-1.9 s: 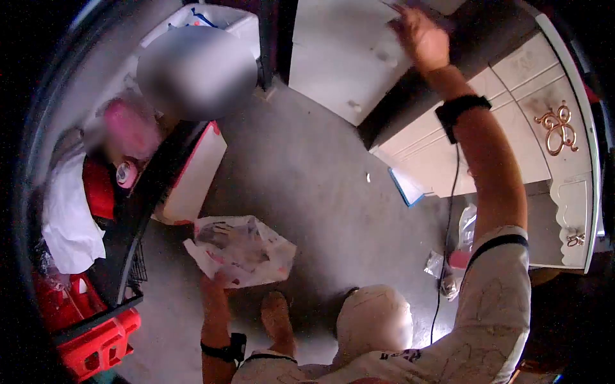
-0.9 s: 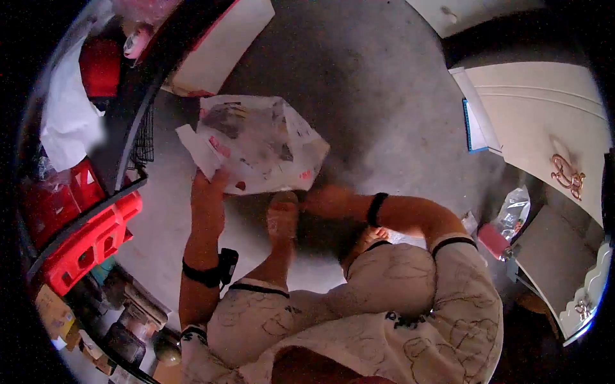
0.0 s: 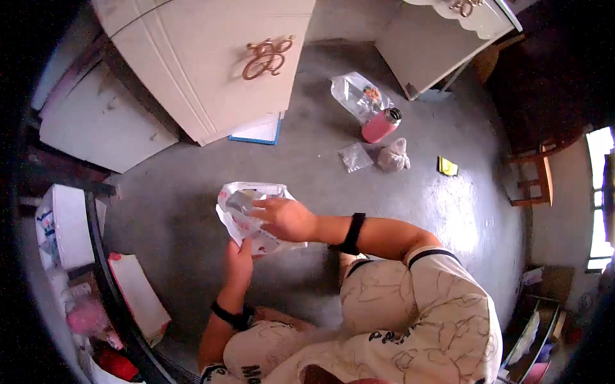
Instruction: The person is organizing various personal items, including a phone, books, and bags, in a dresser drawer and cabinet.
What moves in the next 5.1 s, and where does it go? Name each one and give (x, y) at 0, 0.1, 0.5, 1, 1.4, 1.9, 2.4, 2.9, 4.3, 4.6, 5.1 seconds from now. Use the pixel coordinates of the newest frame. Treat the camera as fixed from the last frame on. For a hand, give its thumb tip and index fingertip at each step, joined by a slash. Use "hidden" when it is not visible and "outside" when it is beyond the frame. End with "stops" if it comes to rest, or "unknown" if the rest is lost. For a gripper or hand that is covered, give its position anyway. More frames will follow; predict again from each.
white printed plastic bag: (252, 217) (262, 216) (274, 208) (288, 216) (296, 192) (301, 184) (312, 179) (312, 187) (316, 192) (314, 193) (298, 198)
small clear plastic pouch: (355, 157) (355, 157) (353, 155) (336, 148) (352, 126) (360, 130) (361, 130) hidden hidden hidden hidden
small knotted plastic bag: (393, 156) (393, 156) (393, 156) (393, 156) (393, 156) (393, 156) (393, 156) (393, 156) (307, 183) (307, 183) (293, 187)
left hand: (247, 238)/(245, 226) (250, 232)/(247, 221) (264, 220)/(260, 212) (284, 228)/(280, 222) (298, 207)/(294, 204) (298, 196)/(290, 189) (309, 191)/(305, 183) (310, 193)/(307, 188) (305, 198)/(304, 194) (300, 203)/(294, 194) (272, 198)/(264, 193)
right hand: (262, 222)/(256, 212) (284, 204)/(284, 195) (360, 158)/(367, 151) (344, 145)/(340, 145) (365, 124)/(341, 116) (372, 127)/(350, 118) (374, 128)/(351, 118) (346, 157)/(340, 150) (332, 167)/(327, 159) (359, 147)/(358, 146) (382, 102)/(390, 88)

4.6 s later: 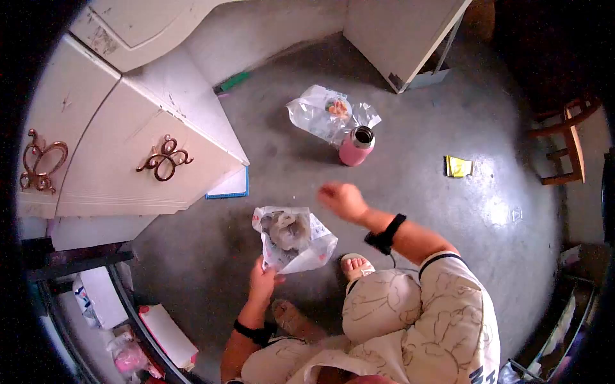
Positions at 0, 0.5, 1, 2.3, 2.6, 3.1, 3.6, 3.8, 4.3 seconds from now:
white printed plastic bag: (295, 241) (282, 247) (281, 248) (255, 262) (255, 262) (243, 261) (262, 256) (274, 262) (248, 259)
clear food packaging bag with green print: (329, 113) (326, 112) (375, 72) (266, 193) (246, 175) (222, 204) (228, 205) (208, 216) (243, 199)
small knotted plastic bag: (287, 230) (275, 236) (277, 237) hidden (253, 243) hidden hidden hidden hidden
left hand: (273, 265)/(269, 252) (247, 263)/(242, 255) (261, 268)/(250, 256) (231, 207)/(223, 193) (222, 197)/(224, 189) (218, 234)/(226, 236) (215, 232)/(228, 235) (217, 234)/(232, 239) (246, 228)/(242, 223)
right hand: (321, 196)/(323, 192) (353, 115)/(361, 92) (390, 82)/(394, 85) (308, 147)/(294, 167) (290, 258)/(285, 231) (251, 276)/(252, 228) (272, 249)/(264, 232) (300, 259)/(286, 247) (285, 252)/(262, 233)

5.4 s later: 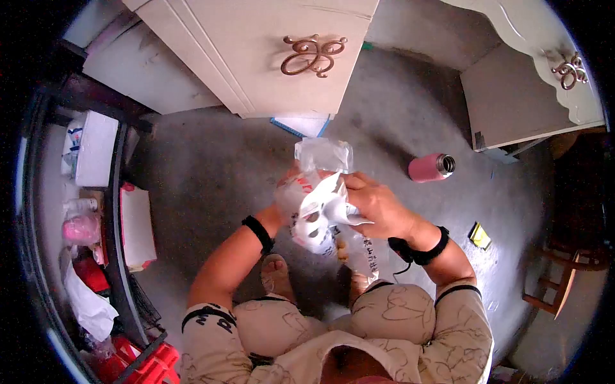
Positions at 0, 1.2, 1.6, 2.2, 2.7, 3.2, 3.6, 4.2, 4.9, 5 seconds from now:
white printed plastic bag: (332, 219) (341, 183) (335, 183) (365, 170) (354, 167) (339, 176) (355, 187) (343, 188) hidden hidden
clear food packaging bag with green print: (321, 159) (321, 147) (315, 143) (329, 163) (356, 165) (340, 174) (355, 182) (348, 185) (352, 195) (364, 202)
pink thermos bottle: (430, 168) (430, 168) (430, 168) (430, 168) (430, 168) (430, 168) (430, 168) (426, 168) (351, 178) (330, 177)
left hand: (314, 175)/(333, 173) (310, 185)/(310, 164) (295, 168)/(286, 169) (333, 196)/(328, 204) (350, 193)/(330, 154) (317, 176)/(309, 161) (323, 182)/(310, 162) (312, 154)/(299, 127) (325, 147)/(313, 153) (325, 150)/(313, 156)
right hand: (349, 221)/(328, 196) (347, 167)/(353, 164) (339, 170)/(343, 166) (341, 162)/(355, 145) (343, 170)/(349, 151) (370, 184)/(402, 152) (377, 179)/(384, 175) (436, 156)/(454, 146) (362, 189)/(369, 144) (342, 185)/(337, 154)

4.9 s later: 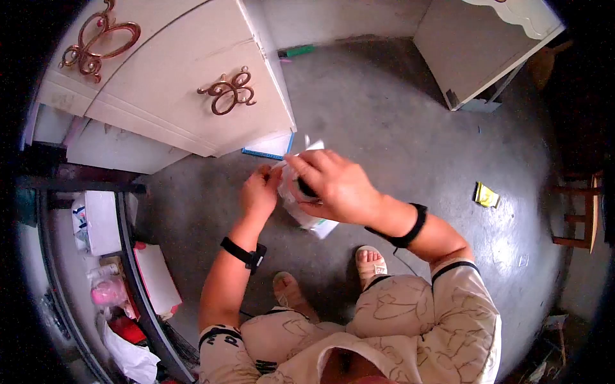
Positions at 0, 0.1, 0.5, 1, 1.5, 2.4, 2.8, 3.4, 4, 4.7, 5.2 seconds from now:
clear food packaging bag with green print: (306, 204) (319, 207) (322, 224) (329, 218) (324, 212) (392, 210) (392, 210) (317, 226) (327, 230) (351, 237) (351, 237)
pink thermos bottle: (307, 186) (294, 190) (289, 195) (313, 211) (332, 213) (267, 211) (278, 206) (316, 211) (304, 209) (313, 188) (286, 201)
left hand: (278, 165)/(272, 173) (278, 168)/(272, 176) (268, 180)/(271, 181) (300, 200)/(295, 189) (303, 197)/(304, 193) (296, 202)/(293, 176) (297, 200)/(294, 180) (279, 202)/(282, 204) (279, 201)/(282, 203) (261, 176)/(263, 165) (240, 180)/(279, 166)
right hand: (307, 197)/(293, 154) (298, 196)/(279, 171) (298, 213)/(282, 172) (340, 217)/(340, 173) (340, 232)/(344, 184) (322, 239)/(330, 173) (326, 238)/(334, 166) (317, 217)/(328, 181) (311, 225)/(311, 180) (333, 217)/(338, 150) (320, 228)/(314, 160)

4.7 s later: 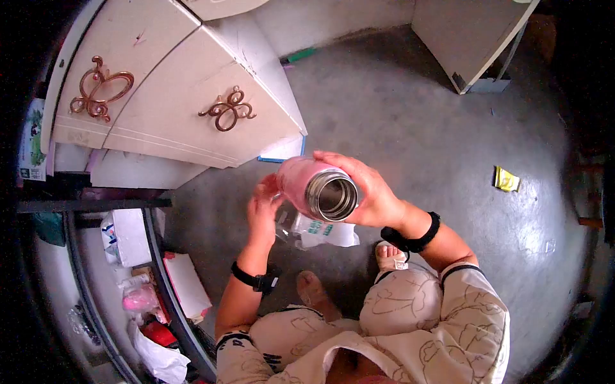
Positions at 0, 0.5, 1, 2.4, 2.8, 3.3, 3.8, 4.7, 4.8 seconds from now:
pink thermos bottle: (315, 189) (294, 204) (285, 206) (272, 188) (301, 216) (298, 208) (270, 189) (263, 193) (275, 215)
small beige vial: hidden hidden hidden hidden hidden hidden hidden (350, 202) (350, 217)
left hand: (267, 183)/(270, 172) (245, 189)/(283, 172) (241, 188)/(277, 174) (229, 189)/(238, 178) (313, 242)/(279, 204) (309, 231)/(276, 193) (240, 194)/(216, 174) (209, 201)/(215, 173) (253, 247)/(205, 183)
right hand: (330, 216)/(324, 153) (319, 227)/(304, 164) (309, 231)/(296, 172) (337, 158)/(321, 167) (329, 159)/(311, 168) (330, 156)/(312, 168) (334, 161)/(328, 158) (330, 167)/(322, 163) (327, 172)/(317, 179)

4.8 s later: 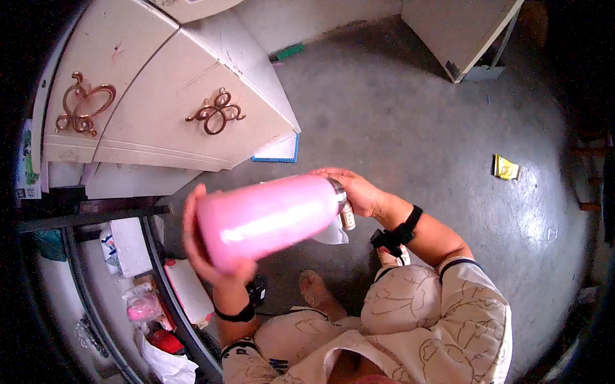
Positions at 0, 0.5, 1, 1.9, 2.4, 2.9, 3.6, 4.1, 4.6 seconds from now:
clear food packaging bag with green print: (331, 233) (331, 233) (331, 233) (331, 233) (331, 233) (331, 233) (315, 198) (372, 131) (283, 187)
pink thermos bottle: (269, 220) (286, 220) (195, 223) (248, 218) (307, 99) (290, 87) (295, 90) stops
yellow foil packet: (505, 167) (505, 167) (505, 167) (505, 167) (505, 167) (505, 167) (505, 167) (507, 168) (313, 151)
small beige vial: (348, 216) (342, 211) (312, 173) hidden hidden hidden hidden hidden hidden
small white bottle with blue cap: hidden hidden (302, 157) hidden hidden hidden hidden (286, 200) (286, 196)
left hand: (247, 257)/(194, 193) (301, 251)/(256, 212) (177, 244)/(187, 230) (226, 220)/(250, 206) (247, 213)/(251, 212) (245, 227)/(248, 225) (269, 206)/(265, 206) (264, 196)/(266, 195) (273, 194)/(274, 188)
right hand: (322, 170)/(312, 178) (322, 170)/(318, 178) (304, 127)/(295, 141) (248, 238)/(224, 196) (298, 100)/(307, 77) (280, 88)/(291, 68) (474, 174)/(478, 165) (481, 169)/(493, 167) (346, 189)/(330, 173)

